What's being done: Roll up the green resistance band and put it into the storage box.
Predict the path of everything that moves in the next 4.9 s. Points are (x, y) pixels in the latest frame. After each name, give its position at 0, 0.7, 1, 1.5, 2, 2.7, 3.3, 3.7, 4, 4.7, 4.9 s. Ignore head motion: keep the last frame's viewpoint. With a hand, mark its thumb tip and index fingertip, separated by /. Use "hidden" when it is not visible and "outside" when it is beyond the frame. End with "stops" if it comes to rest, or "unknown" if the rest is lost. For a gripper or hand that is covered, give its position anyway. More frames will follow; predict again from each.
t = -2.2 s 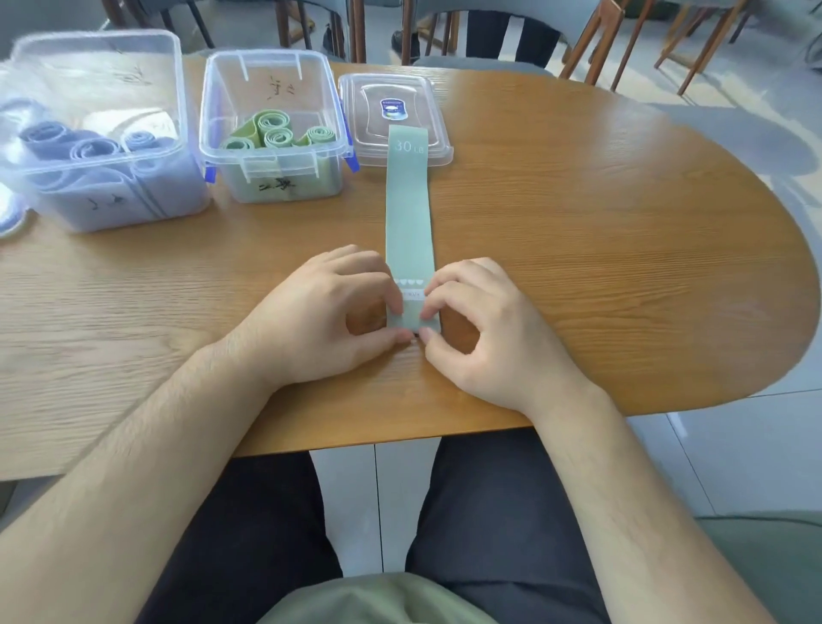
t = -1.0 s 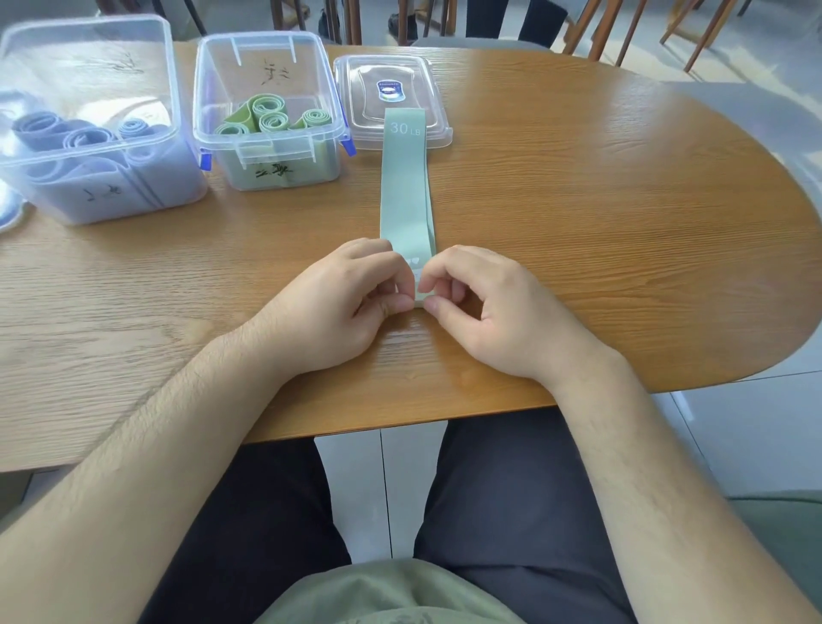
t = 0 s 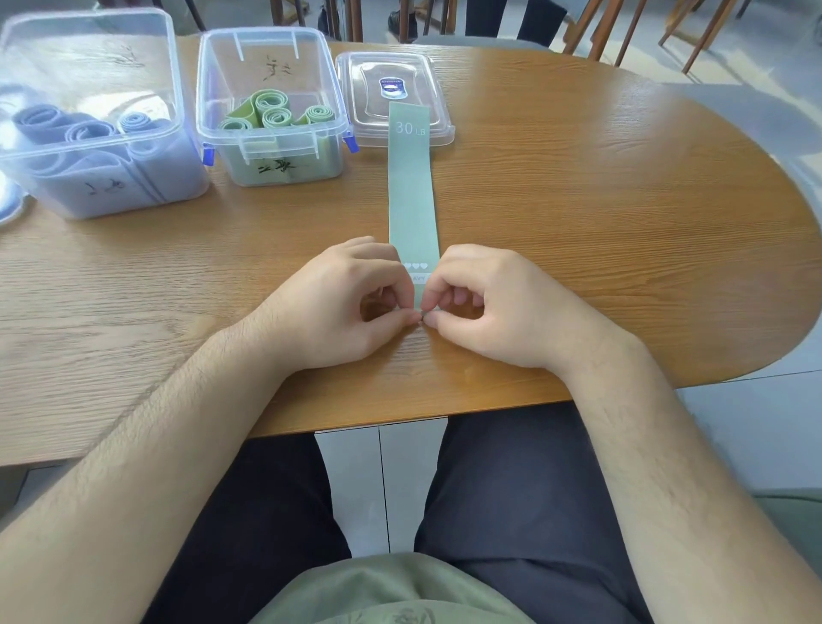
green resistance band marked 30 LB: (412, 211) (413, 209) (413, 209) (413, 210) (414, 216) (415, 230) (418, 229) (417, 229) (416, 225) stops
left hand: (416, 312)/(404, 311) (410, 306)/(403, 306) (410, 297)/(403, 297) (419, 311)/(412, 294) (426, 307)/(420, 313) (416, 298)/(407, 299) (411, 332)/(410, 320) (420, 341)/(417, 336) (423, 331)/(416, 331) (400, 311)/(415, 316) (387, 318)/(422, 322)
right hand: (431, 317)/(429, 315) (433, 304)/(429, 312) (431, 297)/(430, 303) (440, 283)/(434, 282) (410, 171)/(397, 155) (429, 202)/(416, 194) (436, 337)/(436, 333) (432, 335)/(432, 336) (431, 322)/(431, 330) (423, 323)/(426, 294) (424, 322)/(433, 304)

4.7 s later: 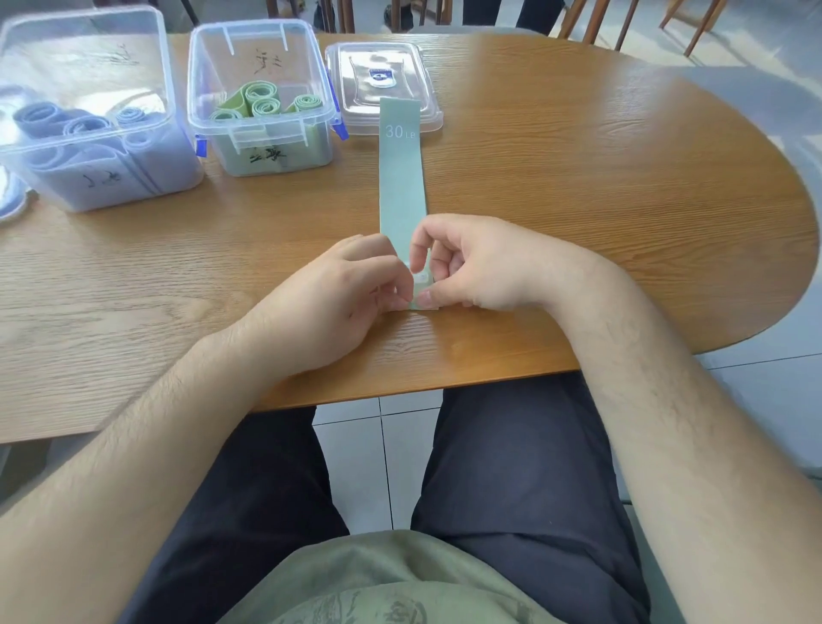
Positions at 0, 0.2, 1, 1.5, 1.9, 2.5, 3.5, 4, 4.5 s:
left hand: (387, 294)/(402, 297) (375, 300)/(409, 304) (397, 300)/(397, 263) (392, 293)/(402, 271) (381, 281)/(401, 273) (382, 290)/(390, 293) (393, 281)/(395, 280) (395, 272)/(393, 267) (393, 273)/(378, 279)
right hand: (410, 304)/(412, 276) (410, 303)/(419, 285) (417, 292)/(408, 301) (417, 297)/(413, 294) (422, 283)/(414, 290) (421, 280)/(414, 289) (428, 290)/(417, 279) (427, 271)/(418, 273) (423, 272)/(420, 269)

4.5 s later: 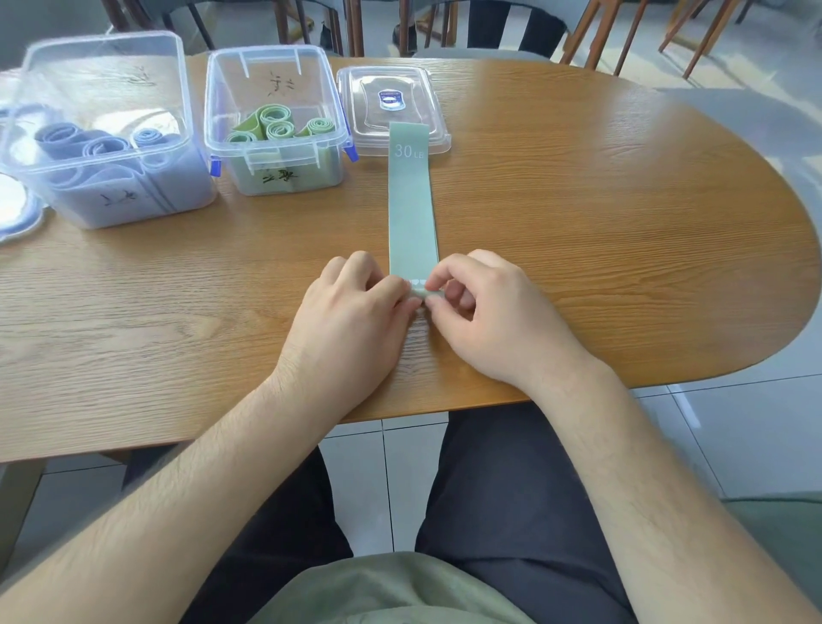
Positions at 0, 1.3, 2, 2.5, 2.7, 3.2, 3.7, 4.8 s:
green resistance band marked 30 LB: (412, 216) (412, 204) (414, 195) (410, 196) (415, 198) (414, 195) (423, 188) (416, 193)
left hand: (404, 293)/(389, 299) (410, 279)/(405, 267) (411, 270)/(403, 250) (404, 248)/(397, 248) (401, 246)/(397, 246) (400, 244)/(400, 231) (403, 234)/(402, 226) (408, 240)/(400, 230)
right hand: (434, 293)/(430, 290) (437, 270)/(433, 270) (433, 256)/(430, 253) (429, 257)/(429, 250) (430, 254)/(433, 242) (431, 251)/(430, 240) (433, 238)/(428, 215) (434, 239)/(438, 222)

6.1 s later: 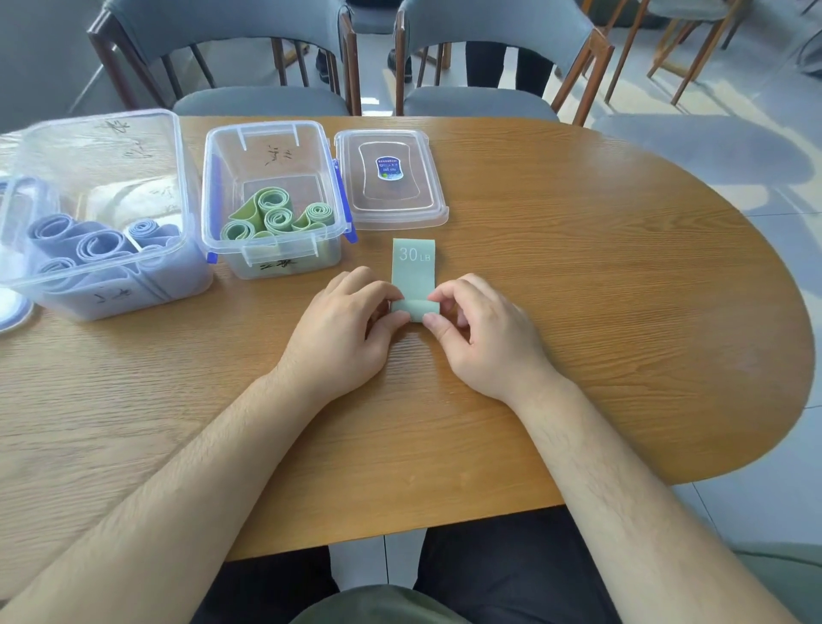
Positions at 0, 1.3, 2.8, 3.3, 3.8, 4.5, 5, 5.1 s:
green resistance band marked 30 LB: (414, 283) (416, 304) (419, 270) (377, 264) (273, 133) (298, 192) (299, 207) (300, 206)
left hand: (404, 312)/(397, 301) (408, 336)/(403, 310) (416, 297)/(409, 252) (382, 276)/(366, 244) (286, 152)/(278, 150) (292, 162)/(289, 182) (300, 189)/(294, 192) (300, 188)/(290, 192)
right hand: (429, 313)/(434, 301) (426, 326)/(425, 312) (429, 282)/(427, 254) (389, 259)/(389, 247) (295, 150)/(286, 116) (305, 179)/(307, 169) (306, 185)/(305, 191) (306, 185)/(305, 191)

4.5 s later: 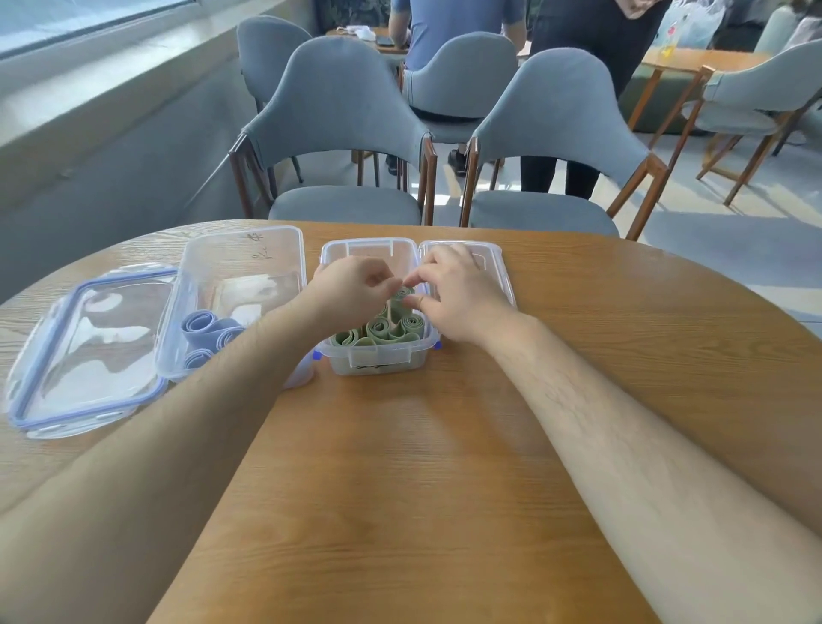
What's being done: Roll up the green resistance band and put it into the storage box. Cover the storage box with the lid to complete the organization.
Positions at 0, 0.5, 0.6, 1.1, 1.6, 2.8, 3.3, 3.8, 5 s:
small clear lid with blue sticker: (478, 272) (478, 272) (478, 272) (478, 272) (477, 283) (518, 303) (513, 252) (396, 268) (422, 289)
small clear storage box with blue latches: (375, 313) (375, 313) (375, 313) (375, 313) (375, 313) (375, 313) (375, 313) (375, 313) (422, 324)
left hand: (395, 278)/(391, 295) (396, 299)/(391, 301) (396, 298)/(389, 302) (397, 279)/(403, 286) (476, 320)/(475, 328) (499, 321)/(507, 324) (458, 258)/(451, 259) (343, 269)/(347, 280) (377, 298)/(362, 280)
right hand: (404, 293)/(405, 283) (403, 297)/(400, 301) (403, 297)/(400, 300) (450, 283)/(437, 271) (518, 312)/(533, 323) (554, 327)/(560, 330) (564, 280)/(543, 277) (444, 272)/(448, 289) (469, 300)/(470, 301)

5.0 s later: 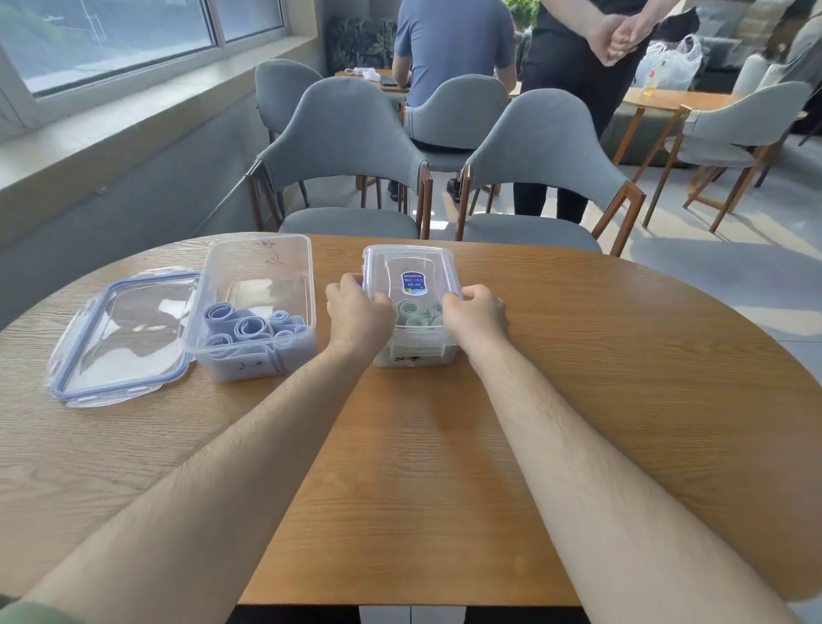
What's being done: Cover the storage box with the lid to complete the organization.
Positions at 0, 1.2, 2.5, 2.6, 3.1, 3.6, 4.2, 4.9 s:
large clear lid with blue seal: (126, 336) (126, 336) (162, 322) (164, 323) (139, 313) (143, 214) (280, 279) (282, 283)
left hand: (373, 292)/(361, 279) (370, 281)/(374, 294) (56, 369)/(60, 357) (66, 374)/(53, 360) (37, 372)/(24, 346) (122, 282)/(117, 252) (209, 291)/(191, 286) (192, 292)/(192, 282)
right hand: (454, 296)/(455, 298) (454, 284)/(457, 306) (101, 382)/(136, 368) (118, 388)/(159, 368) (110, 363)/(131, 349) (79, 228)/(112, 228) (295, 297)/(303, 287) (312, 297)/(331, 278)

